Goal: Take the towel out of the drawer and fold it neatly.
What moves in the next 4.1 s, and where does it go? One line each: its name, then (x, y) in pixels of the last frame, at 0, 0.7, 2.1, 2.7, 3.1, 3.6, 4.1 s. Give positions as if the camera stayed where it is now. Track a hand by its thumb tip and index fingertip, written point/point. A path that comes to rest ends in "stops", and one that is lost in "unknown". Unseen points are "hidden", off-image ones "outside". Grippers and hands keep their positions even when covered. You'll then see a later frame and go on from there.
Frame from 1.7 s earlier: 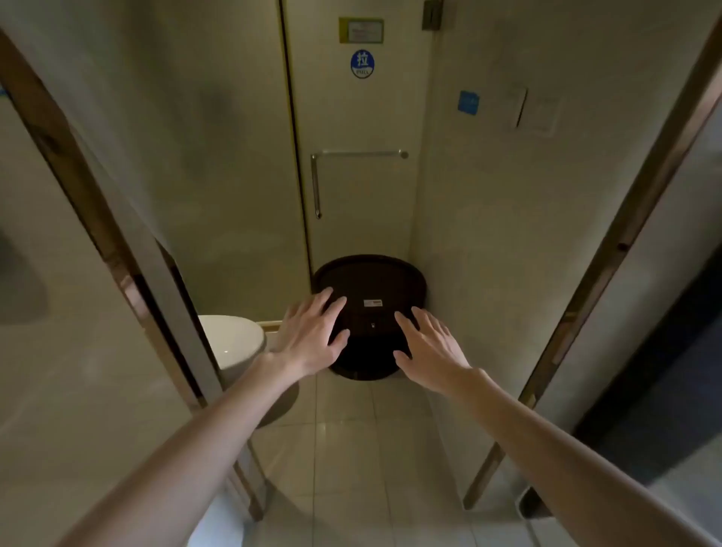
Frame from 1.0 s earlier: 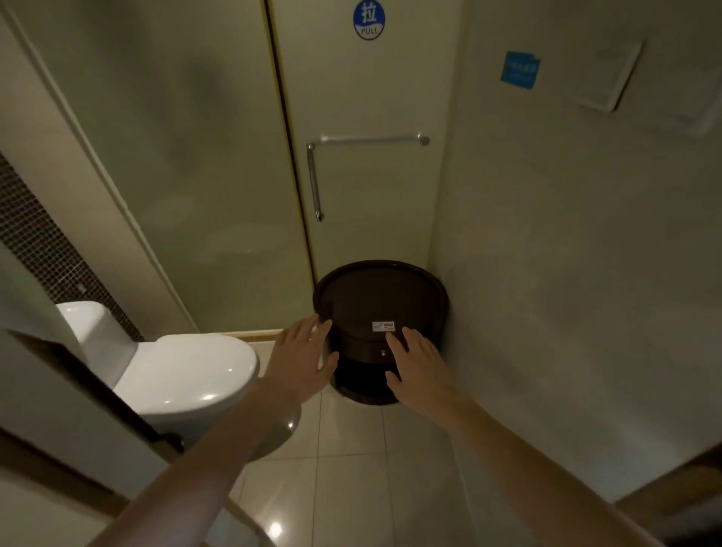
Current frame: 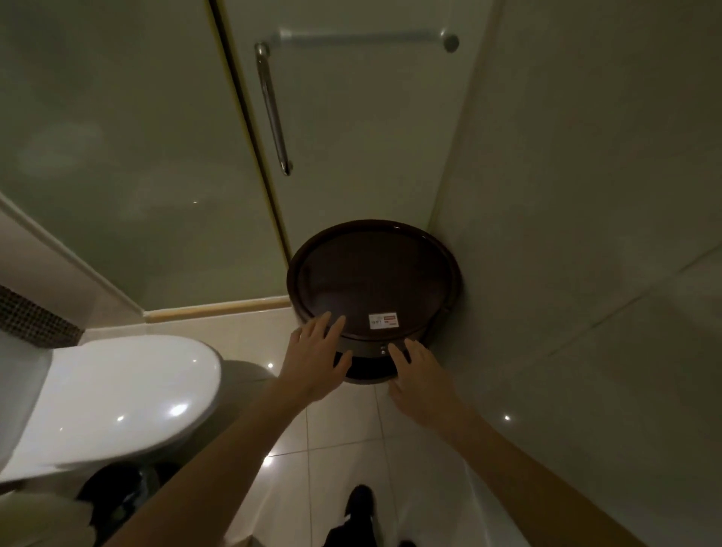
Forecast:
dark curved wooden drawer: (375, 348) (375, 348) (370, 362) (376, 391) (376, 403) (376, 409) (379, 419)
left hand: (351, 348)/(341, 311) (371, 341)/(368, 314) (381, 329)/(377, 311) (382, 334)/(376, 312) (382, 334)/(376, 310) (381, 331)/(376, 310) (382, 356)/(385, 338)
right hand: (388, 379)/(392, 340) (385, 374)/(386, 345) (379, 365)/(382, 372) (388, 402)/(392, 408) (391, 413)/(394, 419) (393, 420)/(395, 427) (388, 406)/(394, 404)

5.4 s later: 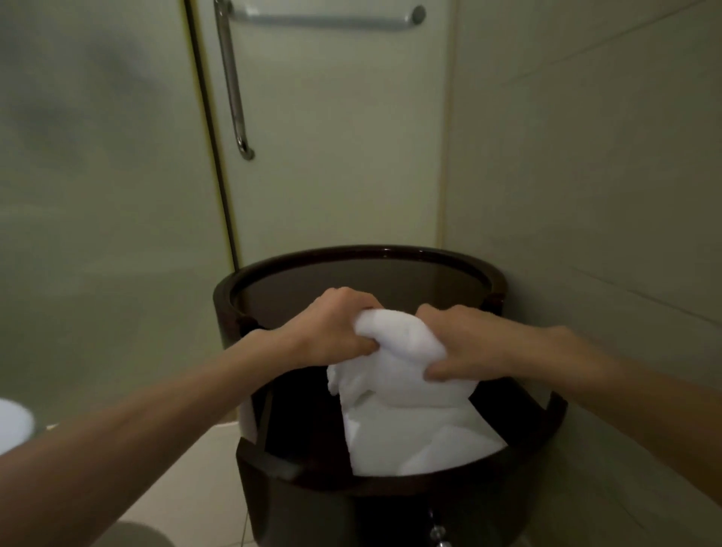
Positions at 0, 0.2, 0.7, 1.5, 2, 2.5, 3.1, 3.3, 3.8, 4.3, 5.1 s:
folded white towel: (400, 361) (397, 331) (362, 214) (368, 303) (377, 302) stops
folded white towel: (417, 440) (417, 440) (417, 440) (417, 440) (417, 440) (417, 440) (414, 428) (400, 430) (403, 402) (401, 352) (358, 201)
left hand: (378, 345)/(386, 325) (368, 306)/(376, 287) (345, 196)/(345, 174) (374, 296)/(372, 275) (375, 298)/(371, 283) (420, 467)/(440, 429) (389, 447)/(404, 428) (385, 419)/(401, 409) (408, 427)/(412, 367) (369, 316)/(376, 294) (339, 170)/(347, 139)
right hand: (420, 380)/(417, 340) (420, 321)/(418, 297) (385, 204)/(386, 183) (376, 295)/(373, 278) (387, 311)/(380, 293) (419, 387)/(408, 386) (425, 440)/(421, 416) (429, 458)/(415, 409) (428, 399)/(419, 379) (405, 312)/(395, 278) (379, 165)/(382, 140)

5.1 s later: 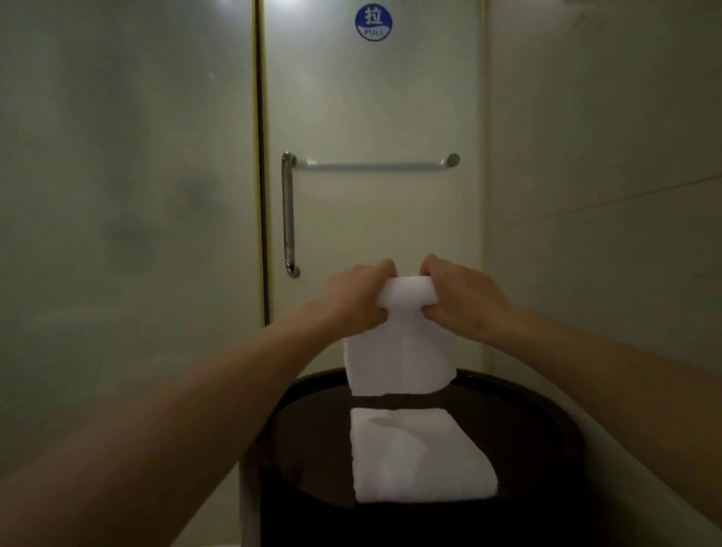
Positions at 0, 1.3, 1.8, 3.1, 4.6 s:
folded white towel: (400, 341) (420, 443) (435, 467) stops
folded white towel: outside outside outside outside (442, 502)
left hand: (382, 308)/(390, 277) (428, 443)/(422, 403) (445, 517)/(440, 516) outside (405, 433)/(409, 407)
right hand: (423, 302)/(426, 279) (437, 451)/(428, 409) outside outside (458, 449)/(447, 417)

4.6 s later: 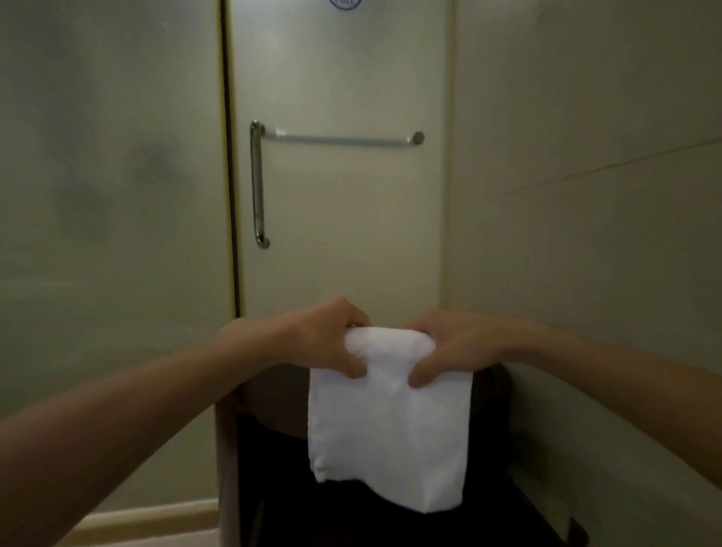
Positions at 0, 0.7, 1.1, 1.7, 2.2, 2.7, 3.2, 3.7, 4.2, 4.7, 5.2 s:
dark curved wooden drawer: (384, 530) (384, 530) (384, 530) (384, 530) (384, 530) (384, 530) outside outside outside (364, 519) (366, 506)
folded white towel: (390, 417) (373, 270) (368, 345) (374, 355) (376, 356) stops
left hand: (364, 371)/(368, 351) (355, 242)/(359, 220) (348, 366)/(355, 338) (379, 369)/(379, 336) (379, 370)/(380, 339) (392, 388)/(392, 349) (392, 394)/(391, 353) (393, 398)/(393, 355) (392, 393)/(393, 355) (383, 365)/(390, 347) (382, 368)/(391, 346)
right hand: (405, 379)/(398, 358) (393, 247)/(392, 229) (399, 373)/(388, 349) (388, 377)/(381, 345) (400, 398)/(391, 359) outside/(387, 516) outside outside (378, 521)/(367, 471) (376, 487)/(367, 437) (375, 469)/(363, 432)

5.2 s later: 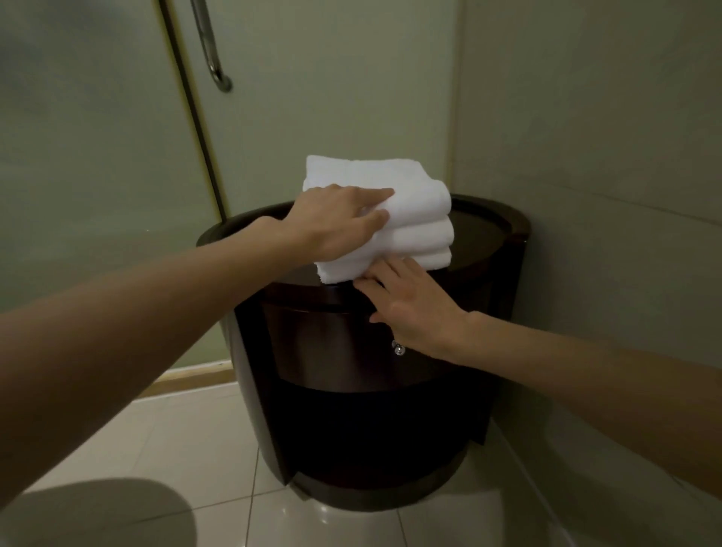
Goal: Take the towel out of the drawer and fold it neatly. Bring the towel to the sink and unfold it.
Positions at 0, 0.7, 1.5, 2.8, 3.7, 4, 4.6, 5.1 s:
folded white towel: (384, 262) (384, 262) (378, 251) (369, 233) outside hidden hidden hidden
folded white towel: (397, 238) (397, 238) (381, 225) (370, 204) hidden hidden hidden hidden
folded white towel: (380, 194) (380, 194) (373, 181) (363, 176) outside hidden hidden hidden
left hand: (383, 205)/(394, 182) (360, 287)/(375, 195) (342, 256)/(381, 175) (340, 240)/(350, 171) outside unknown
right hand: (379, 317)/(365, 281) (426, 268)/(405, 217) (415, 234)/(399, 193) (393, 230)/(382, 184) outside unknown

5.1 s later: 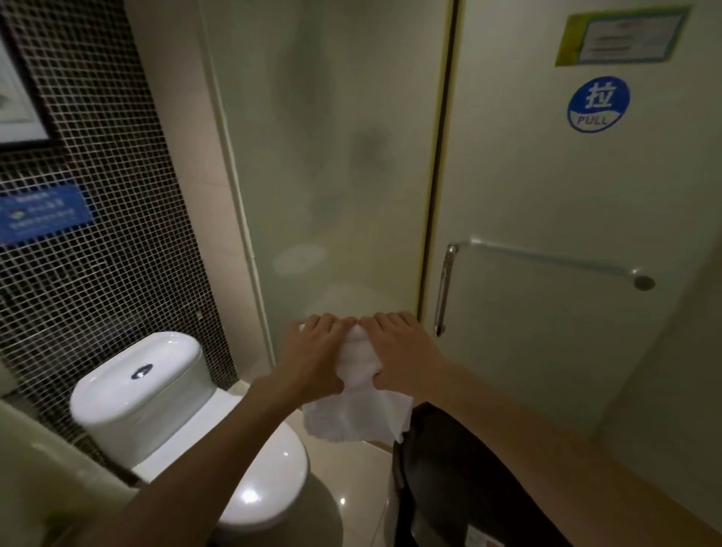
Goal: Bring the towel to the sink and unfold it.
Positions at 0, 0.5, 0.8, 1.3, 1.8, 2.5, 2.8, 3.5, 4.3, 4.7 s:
folded white towel: (357, 408) (304, 401) (288, 423) (292, 465) outside outside hidden hidden hidden hidden
folded white towel: (358, 371) (300, 373) (279, 397) (271, 450) outside outside hidden hidden hidden hidden
folded white towel: (357, 344) (296, 351) (270, 377) (251, 438) outside hidden hidden hidden hidden hidden
left hand: (345, 379)/(354, 316) (290, 386)/(290, 333) (269, 417)/(258, 361) (270, 466)/(231, 427) outside unknown
right hand: (375, 375)/(366, 330) (322, 377)/(302, 342) (297, 396)/(271, 366) (288, 439)/(242, 422) outside unknown

